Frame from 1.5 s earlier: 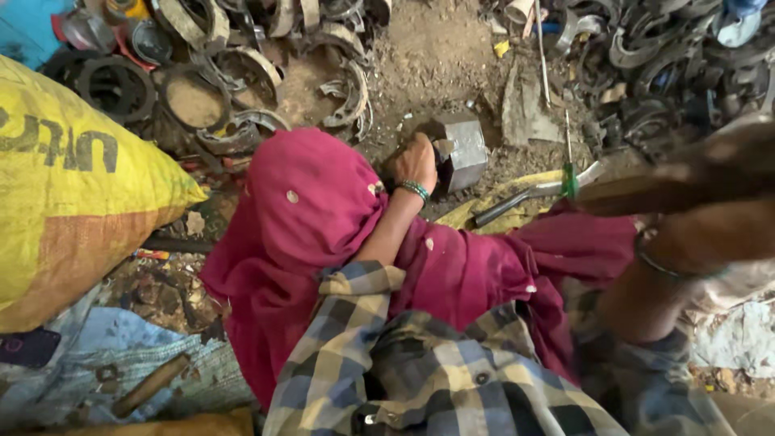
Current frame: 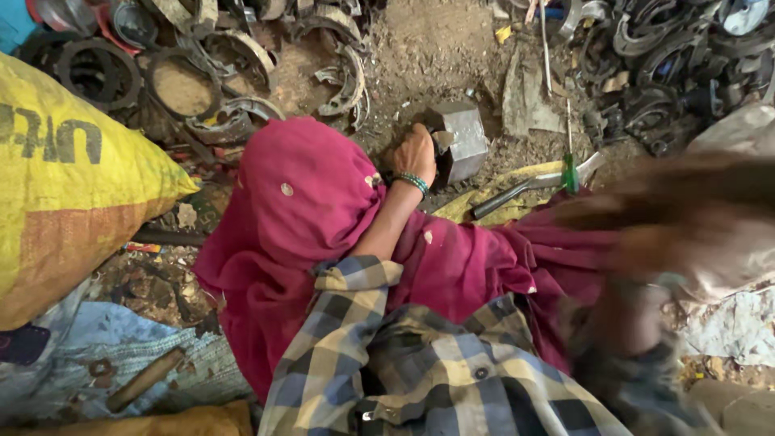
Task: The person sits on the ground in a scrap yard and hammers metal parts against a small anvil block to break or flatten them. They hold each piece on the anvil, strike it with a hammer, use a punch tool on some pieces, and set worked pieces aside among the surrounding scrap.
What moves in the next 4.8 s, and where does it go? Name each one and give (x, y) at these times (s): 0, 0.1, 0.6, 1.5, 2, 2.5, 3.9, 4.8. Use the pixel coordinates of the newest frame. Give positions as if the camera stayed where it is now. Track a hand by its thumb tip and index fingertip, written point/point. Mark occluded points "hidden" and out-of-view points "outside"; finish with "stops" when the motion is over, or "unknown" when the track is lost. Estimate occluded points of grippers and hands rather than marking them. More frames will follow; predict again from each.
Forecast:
wooden-handled hammer: (702, 188) (519, 169) (745, 187) (518, 167) (763, 203) (583, 144) (541, 164) (707, 145)
left hand: (426, 140)/(421, 130) (422, 132)/(420, 131) (426, 134)/(423, 127) (418, 126)/(416, 126) (426, 137)/(422, 129) (426, 127)/(422, 122) (425, 132)/(420, 122) (431, 140)/(423, 128)
right hand: (653, 180)/(627, 165) (524, 177)/(530, 179) (750, 187)/(716, 174) (528, 171)/(529, 172) outside/(744, 185) (580, 174)/(577, 180) (537, 175)/(538, 187) (649, 199)/(648, 187)

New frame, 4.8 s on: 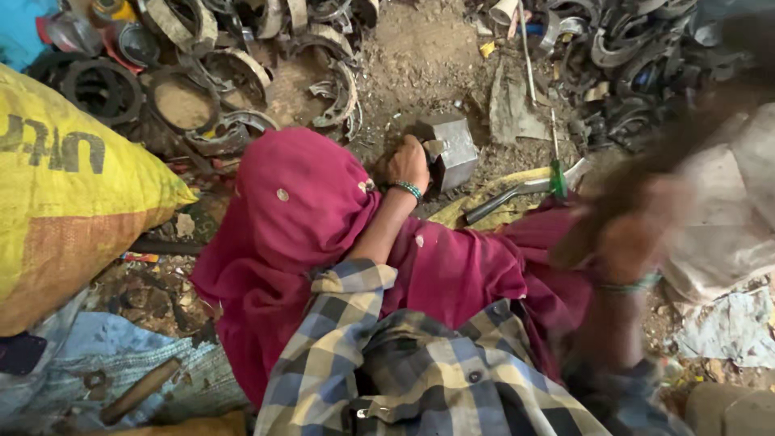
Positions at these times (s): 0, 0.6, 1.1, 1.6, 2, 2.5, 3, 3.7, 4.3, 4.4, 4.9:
wooden-handled hammer: (678, 145) (566, 150) (486, 177) (699, 177) (512, 169) (491, 207) (501, 209) stops
dark rag: (432, 172) (433, 174) (432, 172) (431, 172) (433, 171) (423, 169) (451, 195) (452, 192) (443, 203) (432, 211) (434, 200)
short brake shoe piece: (432, 147) (435, 146) (434, 150) (429, 148) (427, 147) (415, 144) (433, 191) hidden hidden hidden hidden
left hand: (422, 151)/(414, 140) (424, 148)/(415, 136) (419, 151)/(414, 142) (426, 166)/(410, 143) (429, 164)/(412, 141) (425, 161)/(401, 135) (415, 204)/(417, 175) (399, 188)/(393, 162) (420, 208)/(408, 196) (419, 218)/(405, 208) (421, 203)/(410, 206)
right hand: (629, 199)/(627, 187) (565, 176)/(553, 186) (508, 193)/(505, 179) (649, 202)/(620, 190) (502, 180)/(503, 190) (480, 191)/(485, 194) (435, 202)/(443, 183) unknown

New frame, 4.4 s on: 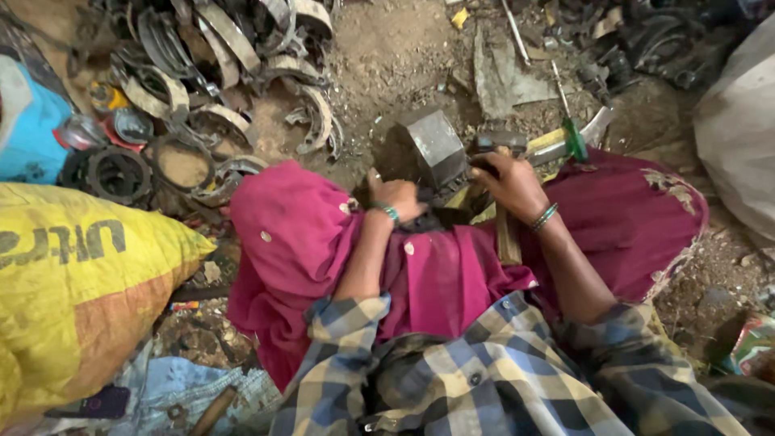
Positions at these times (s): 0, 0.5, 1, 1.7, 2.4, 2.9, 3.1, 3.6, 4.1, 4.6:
hexagonal steel anvil block: (435, 145) (433, 138) (431, 135) (442, 112) (440, 117) (440, 119) (443, 120) (441, 120) (444, 123) (452, 116)
left hand: (434, 210)/(419, 202) (436, 193)/(427, 197) (453, 183)/(435, 186) (477, 156)/(466, 168) (421, 164)/(416, 160) (444, 169)/(393, 122) (429, 157)/(394, 111) (442, 172)/(433, 149) (447, 166)/(443, 163) (372, 109)/(366, 96)
right hand: (471, 171)/(473, 158) (417, 159)/(433, 102) (411, 143)/(431, 99) (418, 112)/(424, 76) (417, 104)/(431, 68) (418, 106)/(432, 68) (419, 107)/(433, 69) (418, 107)/(432, 70) (419, 104)/(431, 64) (507, 157)/(512, 141)

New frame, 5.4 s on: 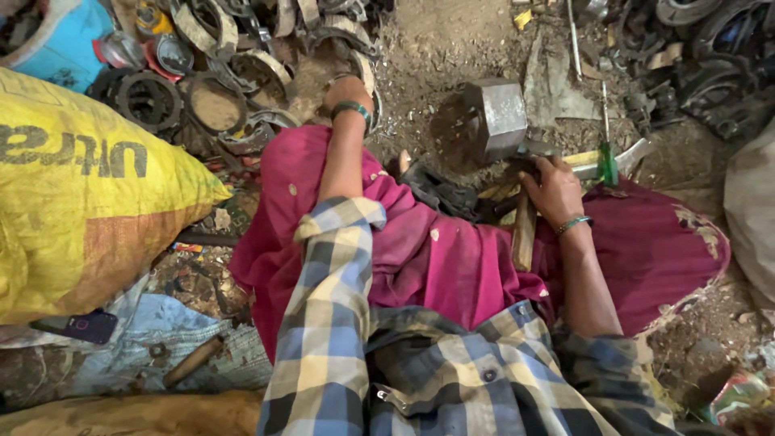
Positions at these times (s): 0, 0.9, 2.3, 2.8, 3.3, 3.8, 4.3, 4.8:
wooden-handled hammer: (527, 206) (527, 206) (527, 206) (527, 206) (527, 206) (523, 201) (527, 199) (551, 185)
dark rag: (441, 193) (441, 193) (446, 168) (459, 188) (453, 169) (448, 169) (454, 177) (455, 175)
curved brake shoe with lining: (361, 75) (480, 164) (500, 167) (501, 177) (474, 145) (475, 120) stops
left hand: (364, 85)/(357, 87) (443, 149)/(460, 153) (444, 157)/(438, 131) (448, 219)/(463, 154) (454, 171)/(445, 144) (455, 143)/(444, 114) (456, 149)/(441, 123) (460, 148)/(447, 119)
right hand: (518, 171)/(532, 154) (476, 197)/(493, 159) (506, 175)/(506, 156) (497, 182)/(497, 164) (512, 170)/(515, 149) (523, 170)/(532, 156) (525, 183)/(505, 185) (523, 197)/(537, 189)

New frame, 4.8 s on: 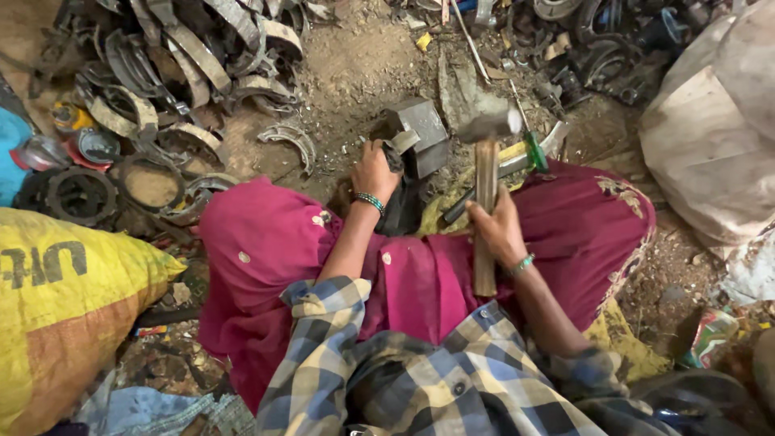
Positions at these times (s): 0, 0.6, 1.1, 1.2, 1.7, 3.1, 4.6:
wooden-handled hammer: (486, 184) (456, 176) (490, 152) (484, 149) (578, 116) (626, 87) (683, 100)
right hand: (467, 199)/(479, 189) (447, 198)/(466, 179) (468, 191)/(492, 168) (464, 190)/(488, 166) (541, 162)/(555, 141) (577, 152)/(574, 153) (656, 126)/(642, 109)

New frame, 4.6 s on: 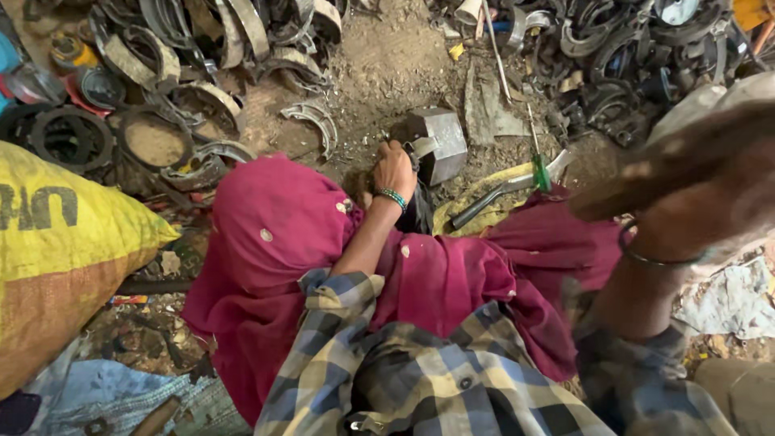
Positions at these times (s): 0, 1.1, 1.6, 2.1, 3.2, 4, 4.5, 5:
wooden-handled hammer: (708, 148) (487, 168) (693, 164) (702, 147) (490, 172) (485, 174) (720, 201) (635, 144)
left hand: (410, 163)/(398, 146) (399, 151)/(395, 143) (402, 159)/(397, 149) (406, 161)/(396, 144) (400, 154)/(396, 149) (396, 149)/(394, 146) (397, 160)/(393, 153) (395, 156)/(392, 152)
right hand: (681, 166)/(665, 150) (484, 182)/(496, 188) (629, 165)/(616, 159) (683, 158)/(673, 152) (496, 185)/(496, 201) (484, 184)/(493, 192) (678, 182)/(662, 179) (606, 190)/(600, 179)

